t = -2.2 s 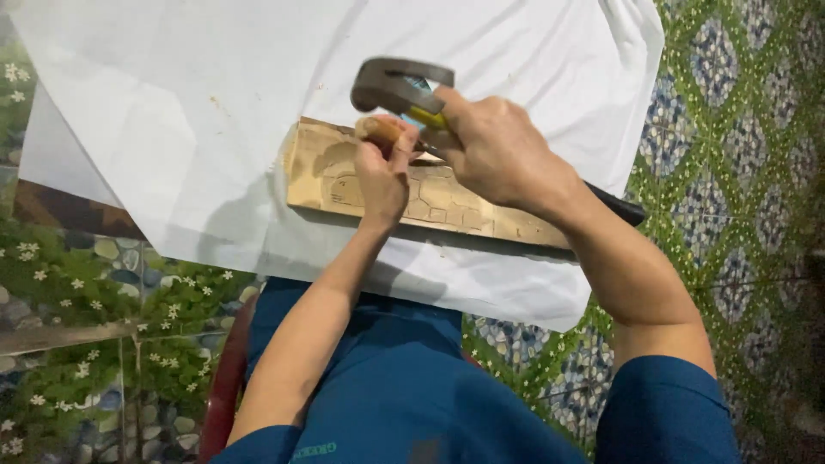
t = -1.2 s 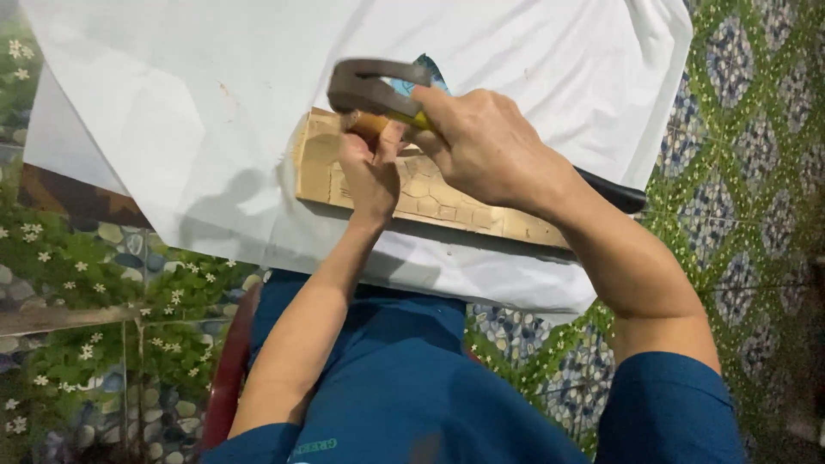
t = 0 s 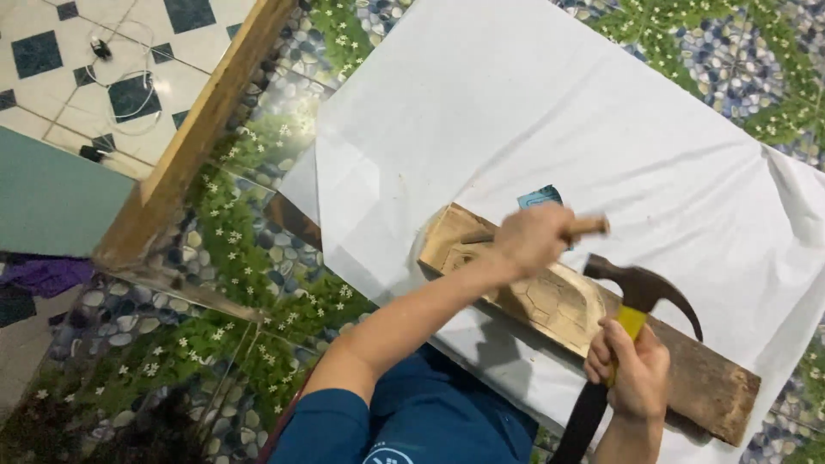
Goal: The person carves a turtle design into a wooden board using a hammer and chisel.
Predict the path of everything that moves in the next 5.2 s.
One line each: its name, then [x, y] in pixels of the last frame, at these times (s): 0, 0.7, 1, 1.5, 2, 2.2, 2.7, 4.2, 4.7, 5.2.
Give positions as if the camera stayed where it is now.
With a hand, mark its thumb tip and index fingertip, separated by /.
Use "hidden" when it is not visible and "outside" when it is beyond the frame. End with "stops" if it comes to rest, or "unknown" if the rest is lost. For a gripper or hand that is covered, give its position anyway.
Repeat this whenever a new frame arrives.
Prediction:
claw hammer with yellow and black handle: [627, 330] [602, 365] [595, 377] [584, 377] [584, 374] [614, 395] [695, 460] [659, 437] [681, 441] [665, 430]
chisel with wooden handle: [535, 235] [493, 261] [486, 239] [485, 240] [534, 251] [583, 279] [615, 333] [617, 325] stops
left hand: [565, 226]/[575, 246] [512, 267]/[528, 259] [509, 249]/[514, 243] [512, 247]/[515, 231] [569, 268]/[569, 245] [608, 304]/[630, 290] [637, 355]/[660, 346] [644, 356]/[651, 339] [641, 358]/[646, 341] [642, 357]/[639, 341]
right hand: [612, 324]/[605, 321] [593, 356]/[583, 357] [585, 365]/[577, 365] [573, 365]/[569, 366] [573, 363]/[567, 363] [604, 380]/[595, 381] [684, 450]/[677, 441] [645, 426]/[640, 418] [668, 426]/[662, 422] [651, 417]/[646, 414]

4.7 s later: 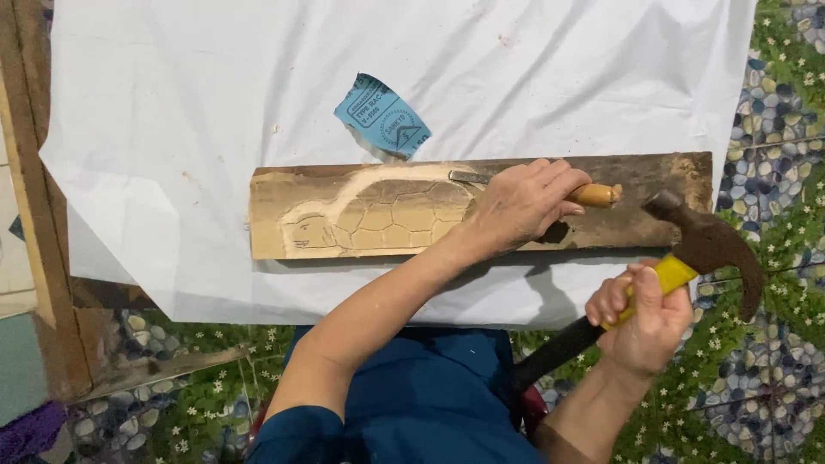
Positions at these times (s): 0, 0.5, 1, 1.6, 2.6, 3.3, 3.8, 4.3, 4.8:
claw hammer with yellow and black handle: [663, 280] [640, 275] [655, 276] [639, 272] [666, 280] [624, 247] [422, 146] [351, 135] [359, 124]
chisel with wooden handle: [535, 187] [529, 186] [535, 185] [530, 183] [537, 166] [371, 136] [379, 151] [392, 142] [381, 142]
left hand: [583, 206]/[582, 180] [580, 206]/[572, 187] [587, 208]/[584, 184] [584, 208]/[579, 179] [583, 164]/[581, 157] [368, 118]/[356, 93] [378, 144]/[366, 127] [397, 148]/[387, 124] [392, 150]/[383, 135]
right hand: [643, 268]/[634, 266] [620, 267]/[613, 267] [638, 264]/[629, 265] [628, 264]/[612, 264] [649, 272]/[639, 269] [602, 241]/[599, 255] [408, 168]/[389, 135] [356, 150]/[357, 131] [358, 151]/[365, 123]

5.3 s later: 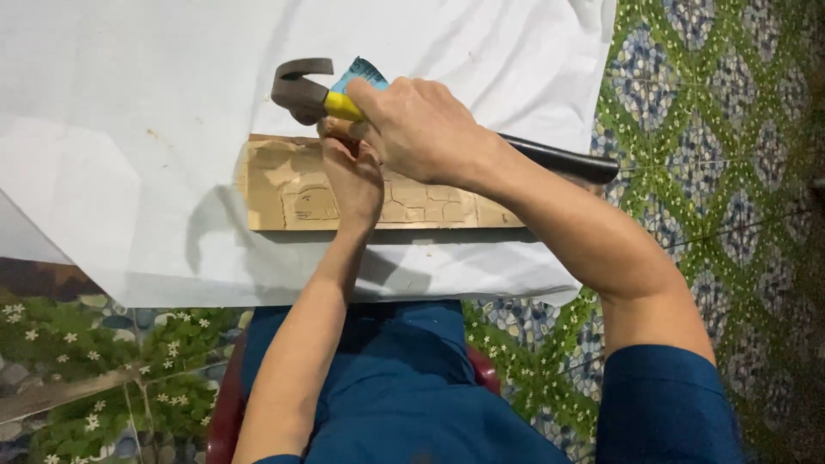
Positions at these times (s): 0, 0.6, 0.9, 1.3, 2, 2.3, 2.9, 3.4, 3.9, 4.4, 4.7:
claw hammer with yellow and black handle: [361, 110] [358, 104] [359, 107] [354, 98] [356, 109] [353, 110] [344, 104] [389, 119] [578, 237] [601, 256] [584, 234]
chisel with wooden handle: [353, 137] [353, 133] [358, 134] [346, 136] [344, 137] [350, 137] [338, 137] [365, 139] [499, 153] [502, 164] [499, 164]
left hand: [365, 140]/[357, 128] [370, 124]/[357, 118] [382, 131]/[361, 113] [359, 140]/[352, 136] [365, 137]/[347, 117] [367, 139]/[352, 153] [358, 141]/[347, 125] [372, 137]/[360, 129] [538, 165]/[540, 138] [532, 179]/[534, 163] [523, 174]/[526, 164]
right hand: [355, 130]/[372, 111] [349, 118]/[367, 106] [355, 114]/[369, 103] [348, 121]/[363, 95] [352, 126]/[369, 108] [349, 125]/[372, 114] [335, 131]/[352, 108] [383, 137]/[380, 109] [566, 226]/[559, 227] [591, 249]/[585, 247] [569, 230]/[567, 231]

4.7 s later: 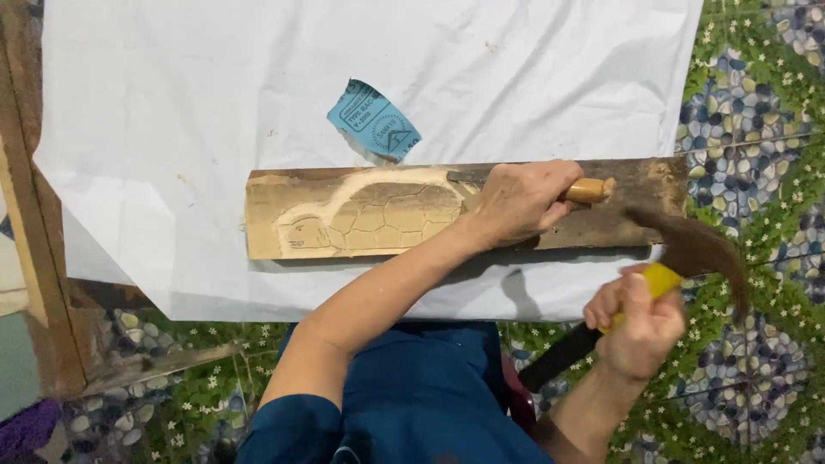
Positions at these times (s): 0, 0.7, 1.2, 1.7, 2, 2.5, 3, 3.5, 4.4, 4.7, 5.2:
claw hammer with yellow and black handle: [651, 285] [621, 285] [651, 280] [608, 279] [626, 281] [621, 297] [623, 294] [613, 306] [617, 311] [605, 310] [616, 309]
chisel with wooden handle: [531, 184] [520, 186] [520, 189] [506, 183] [522, 198] [521, 196] [521, 200] [524, 204] [524, 210] [518, 198] [522, 203]
left hand: [566, 196]/[568, 185] [566, 204]/[560, 184] [564, 204]/[560, 186] [555, 198]/[549, 184] [563, 222]/[563, 199] [570, 219]/[565, 201] [556, 229]/[563, 200] [562, 226]/[557, 215] [553, 237]/[555, 220] [554, 229]/[558, 206] [555, 235]/[563, 210]
right hand: [630, 274]/[623, 278] [613, 273]/[599, 281] [641, 265]/[623, 267] [599, 268]/[587, 273] [615, 269]/[602, 268] [609, 282]/[599, 289] [611, 280]/[597, 284] [592, 295]/[589, 305] [601, 300]/[597, 300] [593, 299]/[581, 301] [605, 296]/[593, 296]

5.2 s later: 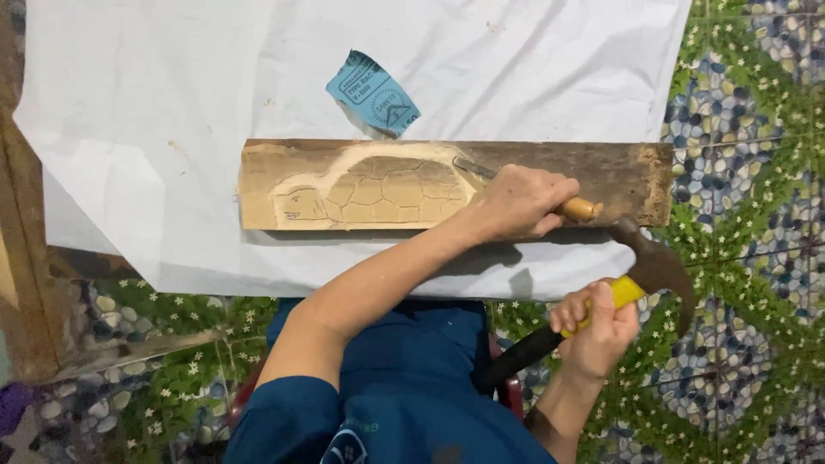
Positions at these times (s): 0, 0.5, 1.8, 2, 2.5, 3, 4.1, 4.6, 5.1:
claw hammer with yellow and black handle: [616, 296] [606, 292] [601, 278] [586, 277] [575, 273] [585, 277] [590, 302] [559, 280] [547, 280]
chisel with wooden handle: [527, 188] [526, 182] [415, 131] [404, 126] [393, 135] [510, 201] [420, 148] [324, 179] [409, 208]
left hand: [558, 221]/[569, 196] [563, 214]/[576, 185] [467, 154]/[452, 117] [432, 130]/[437, 105] [439, 146]/[430, 115] [562, 225]/[549, 220] [481, 144]/[471, 154] [357, 179]/[360, 160] [433, 218]/[460, 171]
right hand: [606, 283]/[593, 283] [593, 281]/[585, 288] [590, 266]/[586, 269] [573, 266]/[569, 268] [564, 262]/[558, 264] [577, 267]/[566, 270] [574, 291]/[571, 292] [546, 272]/[540, 278] [534, 272]/[526, 283]

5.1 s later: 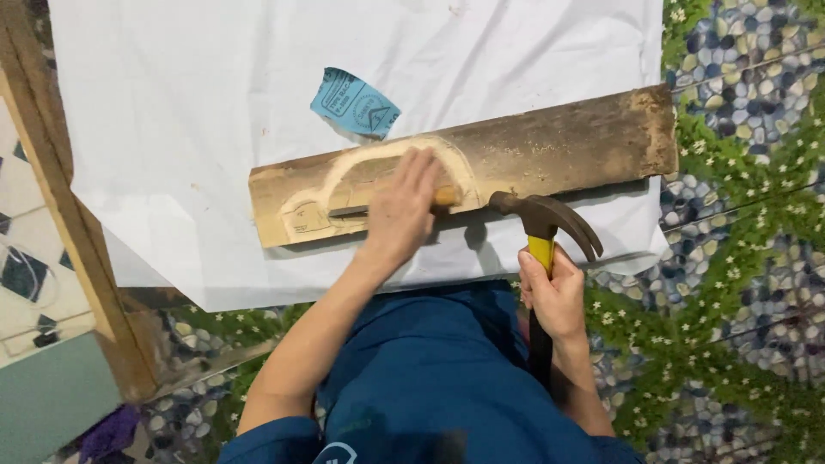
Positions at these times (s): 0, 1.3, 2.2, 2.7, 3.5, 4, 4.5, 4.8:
claw hammer with yellow and black handle: [540, 258] [567, 259] [553, 252] [543, 248] [572, 229] [677, 156] [676, 153] [684, 174]
chisel with wooden handle: [394, 205] [438, 272] [417, 256] [369, 276] [257, 238] [253, 206] [244, 198] [222, 209]
wooden board with turtle carving: [464, 169] [464, 169] [464, 169] [464, 169] [464, 169] [460, 152] [461, 143] [443, 143]
left hand: [422, 211]/[437, 161] [461, 276]/[476, 238] [439, 239]/[447, 192] [391, 255]/[379, 209] [281, 199]/[251, 179] [282, 195]/[270, 182] [277, 198]/[256, 172] [262, 204]/[223, 164]
right hand: [526, 252]/[519, 264] [553, 254]/[546, 261] [540, 248]/[534, 250] [533, 245]/[526, 245] [554, 228]/[559, 221] [662, 138]/[671, 132] [668, 138]/[677, 130] [683, 154]/[682, 141]

